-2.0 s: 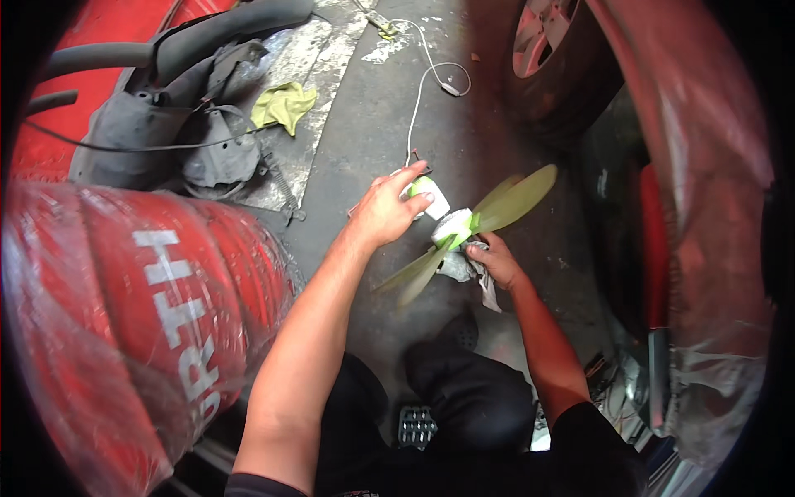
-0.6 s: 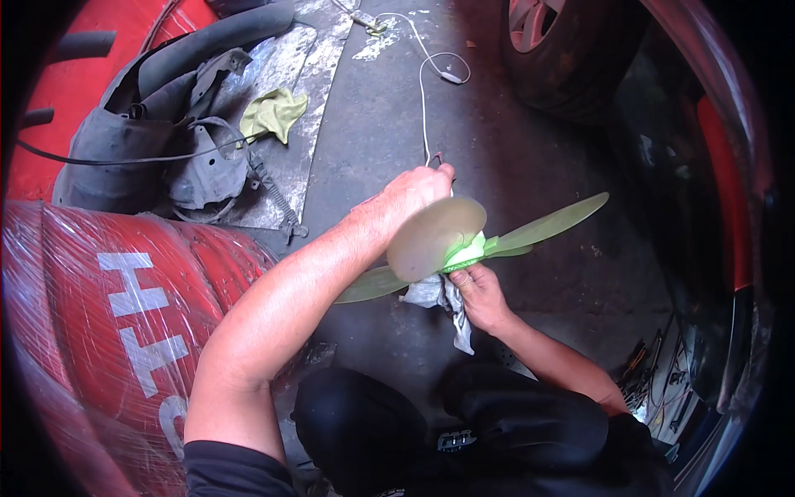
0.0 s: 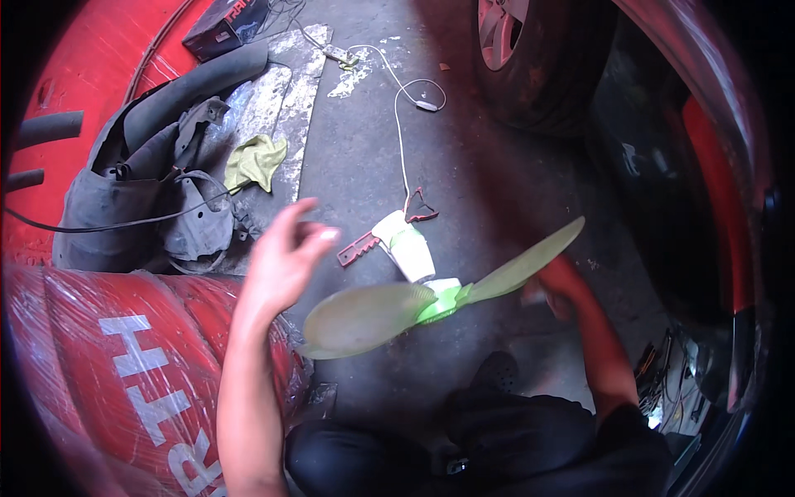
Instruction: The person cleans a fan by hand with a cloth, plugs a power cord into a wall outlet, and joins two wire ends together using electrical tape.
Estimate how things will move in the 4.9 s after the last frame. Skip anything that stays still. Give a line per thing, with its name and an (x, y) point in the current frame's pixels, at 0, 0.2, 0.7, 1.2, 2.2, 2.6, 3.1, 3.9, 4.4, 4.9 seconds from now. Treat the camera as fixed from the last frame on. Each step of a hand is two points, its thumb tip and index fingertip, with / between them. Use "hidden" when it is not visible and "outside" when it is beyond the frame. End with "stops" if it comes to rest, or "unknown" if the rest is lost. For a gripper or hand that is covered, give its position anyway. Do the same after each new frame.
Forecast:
grey-white cleaning cloth: (540, 294) (488, 192) (445, 144) (447, 148) (475, 165) (461, 173) (455, 165) (453, 150) (449, 153) (440, 141)
white fan cord with inline switch: (425, 106) (425, 106) (415, 114) (424, 116) (422, 118) (427, 121) (436, 118) (439, 102) (439, 101) (431, 101)
left hand: (331, 234)/(311, 205) (201, 283)/(192, 267) (218, 390)/(188, 372) (226, 390)/(193, 371) (232, 373)/(198, 350) (232, 379)/(201, 355) (239, 383)/(207, 361) (236, 387)/(205, 362) (249, 382)/(217, 359) (250, 373)/(219, 346)
right hand: (523, 267)/(521, 257) (465, 166)/(465, 145) (422, 121)/(425, 102) (425, 121)/(434, 119) (465, 129)/(481, 113) (437, 147)/(436, 124) (437, 141)/(435, 126) (437, 128)/(438, 111) (434, 126)/(431, 101) (426, 114)/(437, 118)

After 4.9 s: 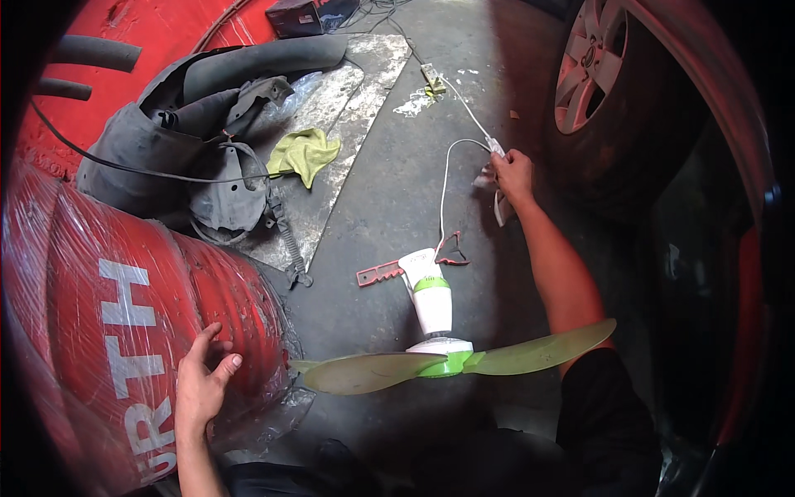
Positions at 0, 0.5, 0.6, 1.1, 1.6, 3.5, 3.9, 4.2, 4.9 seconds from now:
grey-white cleaning cloth: (496, 193) (487, 195) (488, 194) (491, 198) (530, 391) outside outside outside outside
white fan cord with inline switch: (496, 148) (489, 149) (492, 149) (490, 155) (461, 164) stops
left hand: (240, 362)/(217, 325) (242, 364)/(219, 329) (245, 363)/(223, 329) (251, 362)/(229, 326) (320, 387)/(304, 366) outside/(192, 10) outside outside outside
right hand: (490, 162)/(499, 169) (491, 158)/(491, 159) (492, 155)/(491, 159) (481, 160)/(493, 156) (559, 345)/(561, 348) unknown

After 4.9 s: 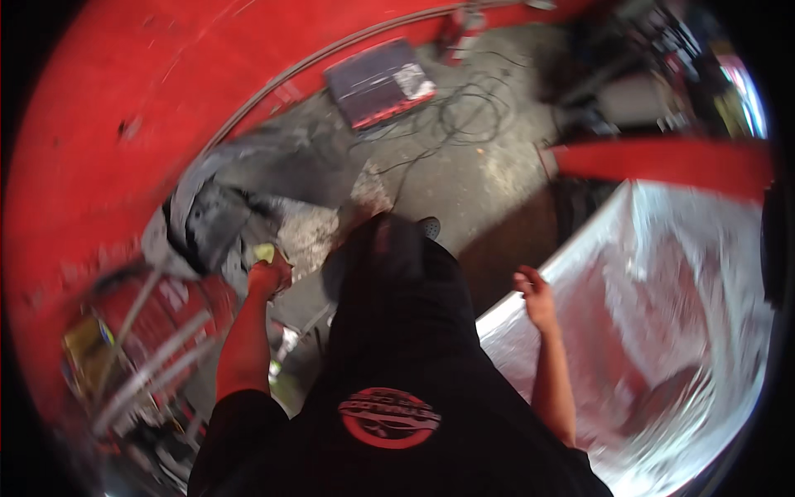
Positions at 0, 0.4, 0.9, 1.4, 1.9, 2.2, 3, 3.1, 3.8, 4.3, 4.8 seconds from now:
grey-white cleaning cloth: (281, 268) (408, 313) (417, 125) hidden hidden hidden (548, 215) (539, 210) (533, 209) (530, 208) (559, 227)
black extension cord with yellow plug: (472, 114) (472, 114) (472, 114) (472, 114) (466, 122) (496, 86) hidden hidden (511, 57) (501, 74) (481, 109)
left hand: (286, 265)/(280, 266) (399, 308)/(392, 312) (414, 117)/(411, 125) (466, 173)/(461, 185) (485, 138)/(483, 144) (491, 146)/(487, 152) (552, 209)/(545, 223) (541, 203)/(535, 218) (504, 198)/(483, 208) (534, 200)/(528, 224) (566, 222)/(558, 238)
right hand: (521, 276)/(524, 268) (591, 150)/(586, 150) (578, 99)/(574, 104) (534, 75)/(536, 79) (520, 69)/(523, 74) (562, 53)/(559, 54) unknown

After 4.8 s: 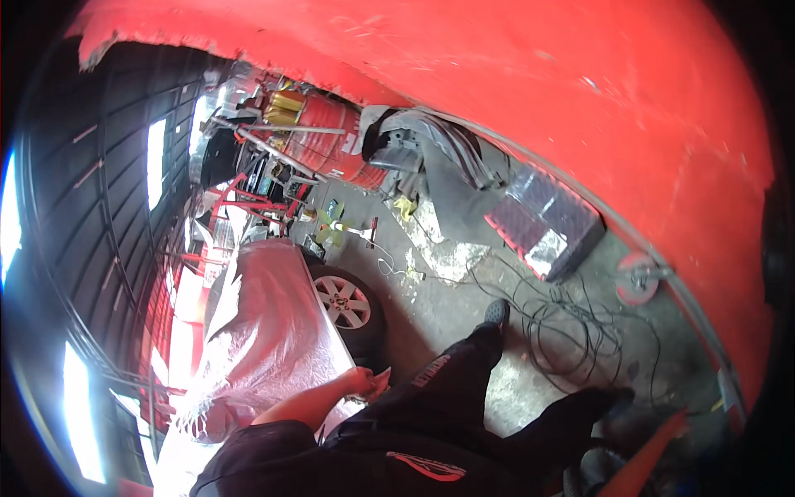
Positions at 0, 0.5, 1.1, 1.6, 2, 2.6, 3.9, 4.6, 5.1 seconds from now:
grey-white cleaning cloth: (378, 384) (411, 410) (363, 317) (335, 342) (325, 249) (321, 155) (377, 273) (380, 263) (381, 264)
white fan cord with inline switch: (385, 265) (385, 265) (385, 265) (385, 265) (385, 265) (385, 265) (403, 268) (417, 277) (422, 279)
left hand: (377, 389)/(371, 382) (417, 392)/(416, 399) (357, 320)/(363, 323) (325, 340)/(336, 346) (311, 254)/(320, 251) (322, 275)/(334, 286) (405, 267)/(405, 275) (414, 272)/(416, 277) (419, 272)/(421, 276)
right hand: (690, 401)/(688, 419) (595, 374)/(608, 364) (506, 260)/(515, 263) (448, 301)/(457, 303) (332, 245)/(335, 254) (318, 157)/(319, 146) (377, 272)/(380, 271) (378, 264)/(383, 264) (379, 264)/(385, 264)

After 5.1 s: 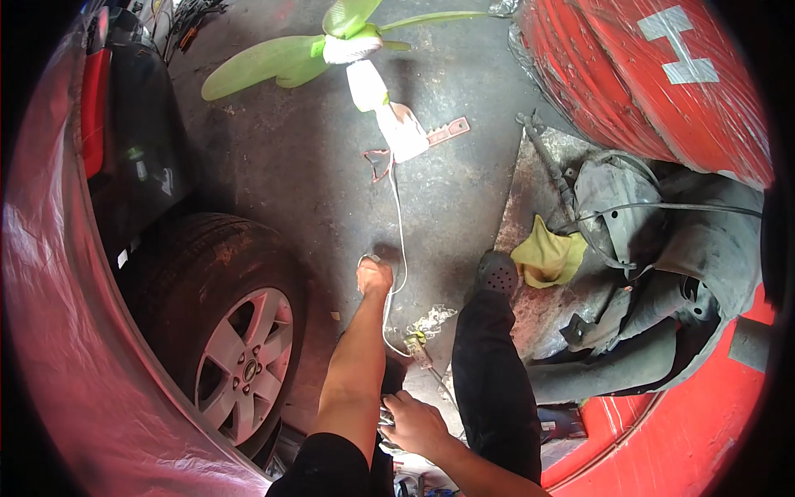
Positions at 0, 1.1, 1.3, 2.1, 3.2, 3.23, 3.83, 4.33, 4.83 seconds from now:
grey-white cleaning cloth: (386, 419) (377, 427) (373, 437) (394, 441) (368, 452) (368, 452) (372, 453) stops
left hand: (383, 265)/(377, 267) (373, 251)/(375, 255) (365, 260)/(367, 262) (417, 355)/(414, 354) (408, 368)/(405, 369) (409, 367)/(405, 368) (415, 356)/(412, 357) (417, 358)/(415, 356) (389, 277)/(373, 284)
right hand: (385, 427)/(386, 401) (385, 435)/(384, 414) (385, 446)/(382, 426) (398, 443)/(396, 429) (377, 459)/(379, 453) (376, 459)/(378, 452) (378, 455)/(378, 448) (380, 459)/(382, 452) (381, 460)/(385, 452)

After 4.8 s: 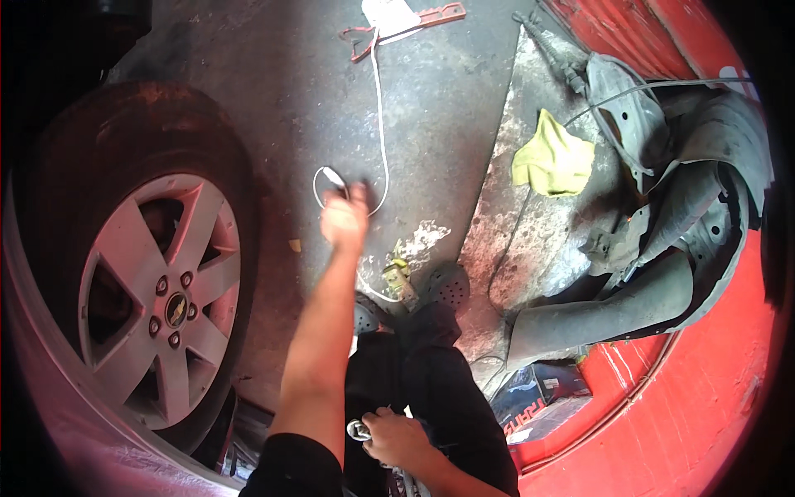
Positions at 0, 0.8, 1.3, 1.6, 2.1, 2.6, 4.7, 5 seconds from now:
grey-white cleaning cloth: (359, 431) (351, 426) (348, 425) (342, 425) (319, 421) (337, 420) (388, 433) outside
white fan cord with inline switch: (333, 178) (325, 209) (327, 205) (324, 207) (339, 195) (339, 195) (340, 208) (369, 273)
dirty yellowish power strip: (400, 285) (400, 285) (400, 285) (400, 285) (406, 289) (403, 280) (383, 265) (383, 265)
left hand: (361, 191)/(340, 203) (339, 215)/(329, 219) (339, 209)/(331, 216) (333, 209)/(328, 220) (397, 289)/(381, 279) (396, 282)/(380, 267) (377, 260)/(364, 245) (381, 331)/(377, 317)
right hand: (367, 439)/(370, 427) (360, 436)/(362, 424) (359, 436)/(360, 424) (353, 435)/(350, 419) (336, 430)/(332, 421) (301, 405)/(299, 403) (393, 441)/(385, 433) outside

